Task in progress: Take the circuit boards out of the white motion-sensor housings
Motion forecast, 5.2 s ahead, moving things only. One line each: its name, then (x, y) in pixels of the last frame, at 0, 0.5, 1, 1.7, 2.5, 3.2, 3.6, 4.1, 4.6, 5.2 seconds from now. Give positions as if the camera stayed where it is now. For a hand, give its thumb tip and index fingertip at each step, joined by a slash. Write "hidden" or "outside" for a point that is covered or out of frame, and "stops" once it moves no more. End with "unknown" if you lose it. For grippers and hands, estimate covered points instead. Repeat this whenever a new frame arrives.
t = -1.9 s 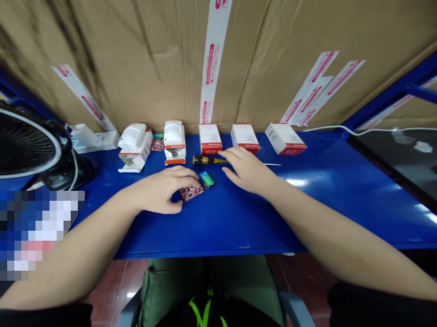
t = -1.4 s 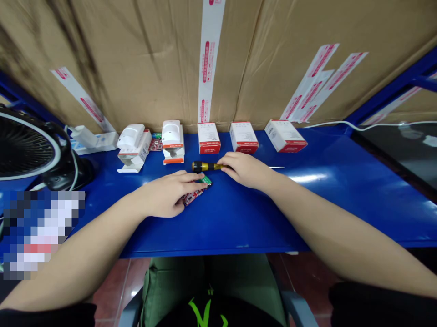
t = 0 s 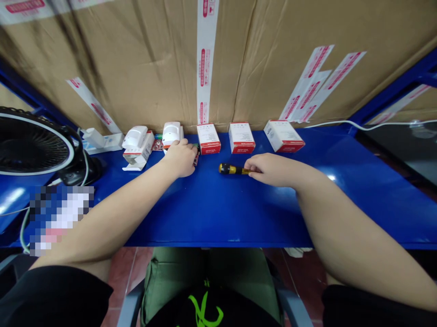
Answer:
red and green circuit board: (196, 155) hidden hidden (190, 141) stops
black and yellow screwdriver: (239, 170) (239, 170) (240, 169) (248, 167) (247, 167) (250, 185) stops
red and white cardboard box: (209, 139) (209, 139) (209, 139) (212, 138) (205, 187) (198, 178) (195, 169) (194, 172) (196, 173) (191, 176)
left hand: (191, 165)/(194, 153) (193, 159)/(196, 144) (196, 152)/(198, 138) (206, 161)/(222, 150) (197, 211)/(216, 182) (212, 198)/(204, 162) (210, 186)/(196, 155) (209, 183)/(196, 157) (207, 174)/(198, 158) (203, 181)/(201, 156)
right hand: (251, 174)/(248, 178) (251, 173)/(247, 178) (251, 173)/(248, 178) (261, 172)/(258, 175) (249, 179)/(244, 169) (206, 195)/(204, 181) (215, 181)/(212, 173) (211, 185)/(214, 189) (208, 174)/(214, 179) (211, 175)/(225, 155)

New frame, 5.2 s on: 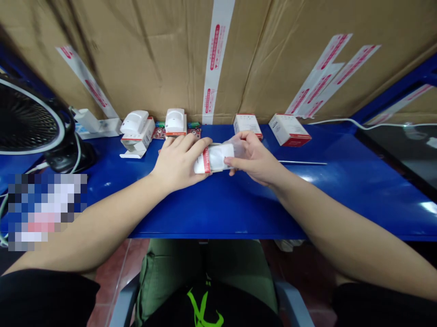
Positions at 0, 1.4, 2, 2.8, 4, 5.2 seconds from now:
red and white cardboard box: (200, 161) (137, 165) stops
white motion-sensor housing: (220, 157) (220, 145) (212, 136) (230, 131) (223, 184) (223, 184)
clear plastic bag: (228, 153) (225, 144) (216, 137) (207, 134) (209, 147) (225, 171)
left hand: (208, 170)/(208, 143) (211, 151)/(209, 139) (198, 136)/(197, 128) (189, 131)/(185, 129) (200, 160)/(193, 157) (191, 159)/(196, 156)
right hand: (222, 161)/(235, 142) (228, 159)/(247, 135) (232, 148)/(233, 146) (245, 131)/(254, 138) (228, 187)/(240, 189) (229, 164)/(243, 161)

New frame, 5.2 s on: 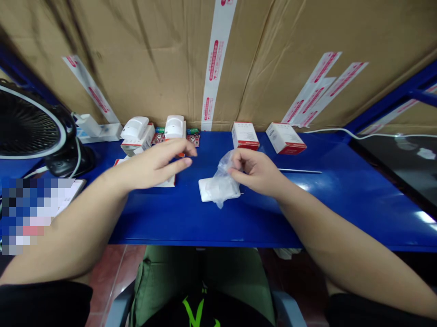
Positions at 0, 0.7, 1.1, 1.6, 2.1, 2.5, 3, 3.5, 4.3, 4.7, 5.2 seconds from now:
red and white cardboard box: (147, 174) (181, 172) (202, 176) (192, 166) (190, 166) (190, 165) (187, 167) (188, 167) (201, 163) (213, 167) (228, 145)
clear plastic bag: (223, 179) (245, 152) (231, 203) (225, 178) (219, 178) hidden hidden hidden hidden hidden hidden
left hand: (190, 167)/(194, 164) (195, 179)/(194, 177) (209, 191)/(205, 191) (206, 183)/(205, 185) (212, 185)/(210, 181) (211, 185)/(210, 180) (213, 184)/(216, 187) (214, 183)/(217, 187) (206, 179)/(205, 169) (213, 191)/(211, 179) (190, 157)/(194, 154)
right hand: (227, 172)/(240, 169) (244, 144)/(255, 142) (231, 189)/(239, 193) (229, 168)/(232, 169) (216, 183)/(217, 175) (215, 179)/(208, 185) (214, 185)/(209, 189) (202, 203)/(197, 182) (220, 182)/(225, 152) (220, 182)/(236, 177) (237, 153)/(240, 147)

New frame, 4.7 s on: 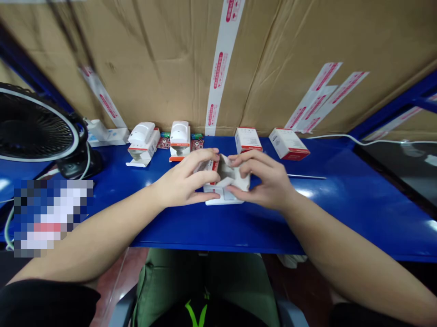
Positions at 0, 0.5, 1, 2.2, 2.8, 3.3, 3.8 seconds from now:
black and yellow screwdriver: (294, 176) (294, 176) (294, 176) (294, 176) (245, 169) (292, 143) (371, 127)
red and white cardboard box: (218, 172) (233, 150) (235, 150) (215, 145) stops
white motion-sensor housing: (224, 196) (224, 196) (224, 196) (224, 196) (224, 192) (221, 193) (203, 189)
left hand: (218, 195)/(216, 183) (196, 161)/(199, 158) (198, 173)/(202, 174) (204, 183)/(206, 183) (210, 200)/(215, 185) (208, 201)/(225, 183) (206, 198)/(212, 180)
right hand: (225, 186)/(241, 182) (241, 158)/(245, 152) (245, 156)/(250, 164) (221, 165)/(209, 144) (240, 177)/(235, 164) (268, 154)/(264, 146) (420, 92)/(364, 116)

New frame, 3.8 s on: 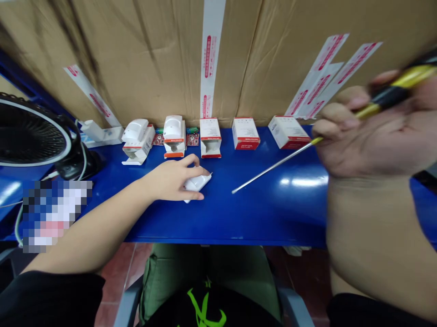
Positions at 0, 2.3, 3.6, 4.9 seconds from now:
black and yellow screwdriver: (365, 111) (266, 161) (255, 177) (261, 171)
white motion-sensor housing: (197, 184) (182, 173) (194, 181) (194, 180)
left hand: (201, 194)/(207, 175) (189, 183)/(193, 174) (197, 190)/(204, 179) (197, 186)/(207, 175)
right hand: (423, 65)/(360, 98) (269, 163)/(272, 159) (231, 184)/(233, 189) (228, 174)/(226, 183)

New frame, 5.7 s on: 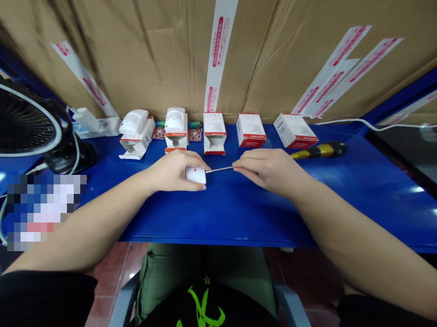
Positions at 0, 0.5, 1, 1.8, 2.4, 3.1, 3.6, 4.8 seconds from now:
black and yellow screwdriver: (297, 155) (294, 162) (300, 165) (307, 167) (301, 169) (303, 169) (313, 172) (295, 170)
white motion-sensor housing: (196, 175) (196, 176) (197, 178) (197, 174) (198, 175) (196, 176) hidden (209, 164)
left hand: (203, 187)/(210, 174) (201, 187)/(210, 174) (201, 188)/(210, 175) (201, 184)/(210, 172) (204, 186)/(212, 173) (201, 186)/(206, 173) (208, 174)/(208, 175) (212, 176)/(217, 155)
right hand: (235, 168)/(233, 174) (234, 170)/(234, 177) (232, 173)/(235, 179) (238, 170)/(249, 176) (234, 173)/(243, 177) (236, 173)/(245, 177) (239, 173)/(249, 177) (224, 172)/(220, 149)

